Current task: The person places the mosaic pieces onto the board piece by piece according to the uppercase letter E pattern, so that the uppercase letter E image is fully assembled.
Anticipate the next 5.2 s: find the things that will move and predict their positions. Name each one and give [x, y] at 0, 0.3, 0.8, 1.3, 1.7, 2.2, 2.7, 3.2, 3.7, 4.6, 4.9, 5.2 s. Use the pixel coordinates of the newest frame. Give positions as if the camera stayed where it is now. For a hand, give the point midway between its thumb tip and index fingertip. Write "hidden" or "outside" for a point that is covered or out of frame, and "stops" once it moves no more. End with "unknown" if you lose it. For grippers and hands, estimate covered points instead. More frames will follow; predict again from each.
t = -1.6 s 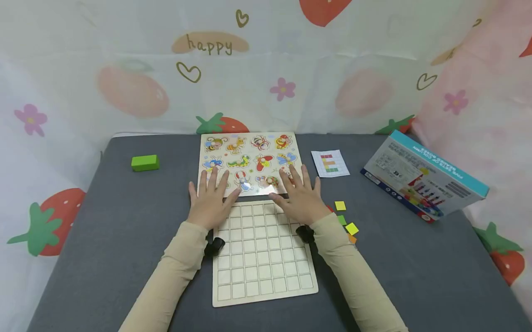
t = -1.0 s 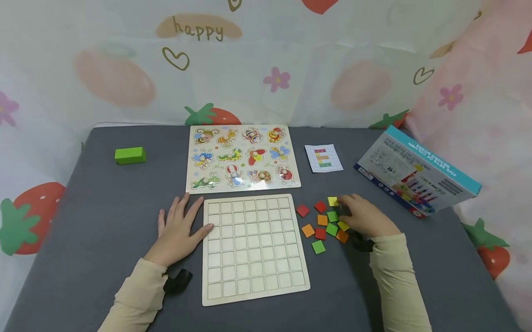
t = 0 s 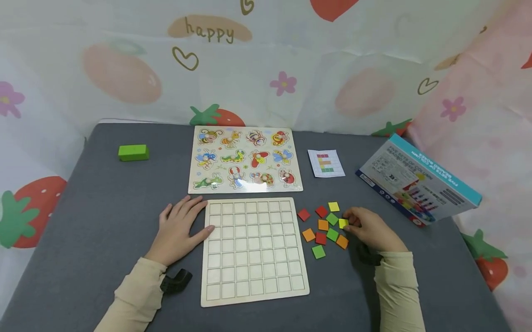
yellow square tile: [343, 223] [344, 224] [345, 224] [320, 208] [268, 211] [241, 218] stops
yellow square tile: [333, 207] [333, 207] [333, 207] [333, 207] [333, 207] [333, 207] [333, 207] [333, 207] [333, 207] [330, 206] [330, 205] [323, 201]
right hand: [336, 220] [336, 221] [337, 220] [315, 211] [268, 212] [242, 218] [239, 219] [238, 219] [276, 202] [323, 205] [322, 204] [317, 202]

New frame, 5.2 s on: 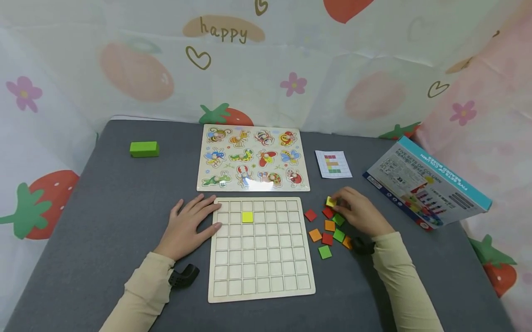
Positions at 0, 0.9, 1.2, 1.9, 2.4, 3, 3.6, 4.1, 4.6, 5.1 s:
yellow square tile: [330, 202] [271, 209] [263, 216] stops
green square tile: [338, 219] [338, 219] [338, 219] [338, 219] [338, 219] [338, 218] [338, 217] [337, 217] [329, 214] [290, 210]
right hand: [324, 203] [271, 210] [263, 215] [258, 217] [256, 217] [281, 202] [330, 215] [330, 212] [323, 208] [288, 205]

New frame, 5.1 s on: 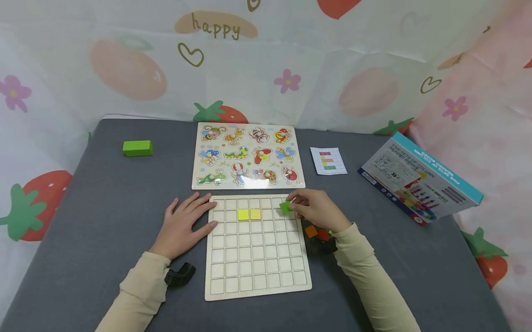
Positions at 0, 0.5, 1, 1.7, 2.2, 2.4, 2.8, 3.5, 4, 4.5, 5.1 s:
green square tile: [285, 207] [269, 213] stops
red square tile: [322, 208] [322, 208] [322, 208] [322, 208] [322, 208] [322, 208] [322, 208] [322, 206] [313, 202] [277, 211] [248, 224]
right hand: [284, 203] [269, 207] [266, 209] [265, 209] [277, 202] [295, 198] [317, 205] [315, 204] [308, 196] [275, 203] [247, 217]

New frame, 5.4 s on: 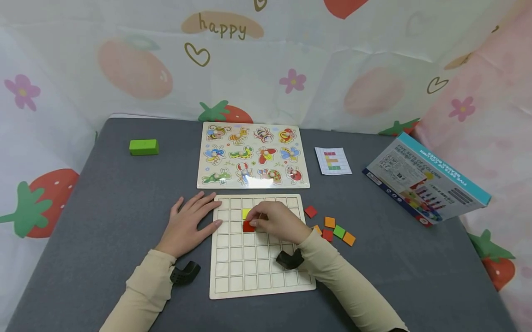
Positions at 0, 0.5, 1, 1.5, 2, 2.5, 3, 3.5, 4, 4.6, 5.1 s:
red square tile: [311, 212] [311, 212] [311, 212] [311, 212] [311, 212] [310, 211] [309, 209] [279, 221] [254, 237] [249, 239] [249, 239]
right hand: [247, 219] [247, 219] [247, 221] [256, 210] [303, 202] [306, 209] [303, 207] [278, 220] [255, 235] [249, 237] [249, 237]

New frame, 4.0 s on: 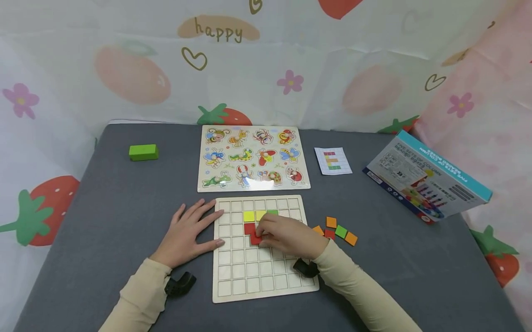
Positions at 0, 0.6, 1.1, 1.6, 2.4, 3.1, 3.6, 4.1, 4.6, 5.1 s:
orange square tile: [351, 239] [351, 239] [351, 239] [351, 239] [351, 237] [350, 231] [351, 226] [316, 224] [273, 238] [263, 240]
right hand: [256, 237] [250, 239] [250, 240] [262, 234] [336, 233] [341, 229] [344, 227] [312, 225] [272, 236] [263, 238]

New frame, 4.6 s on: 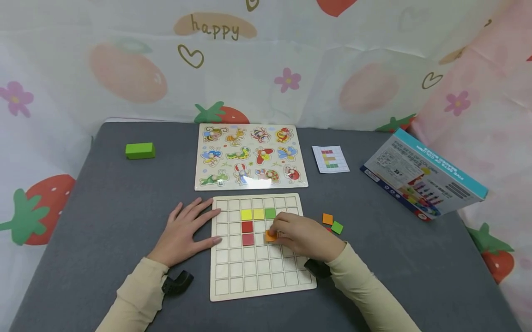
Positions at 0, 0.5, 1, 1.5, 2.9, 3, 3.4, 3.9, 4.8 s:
green square tile: [337, 227] [337, 227] [337, 227] [337, 227] [339, 220] [338, 218] [308, 222] [281, 235] [272, 237]
right hand: [269, 235] [260, 236] [259, 236] [278, 227] [332, 219] [330, 218] [304, 224] [281, 234] [271, 236]

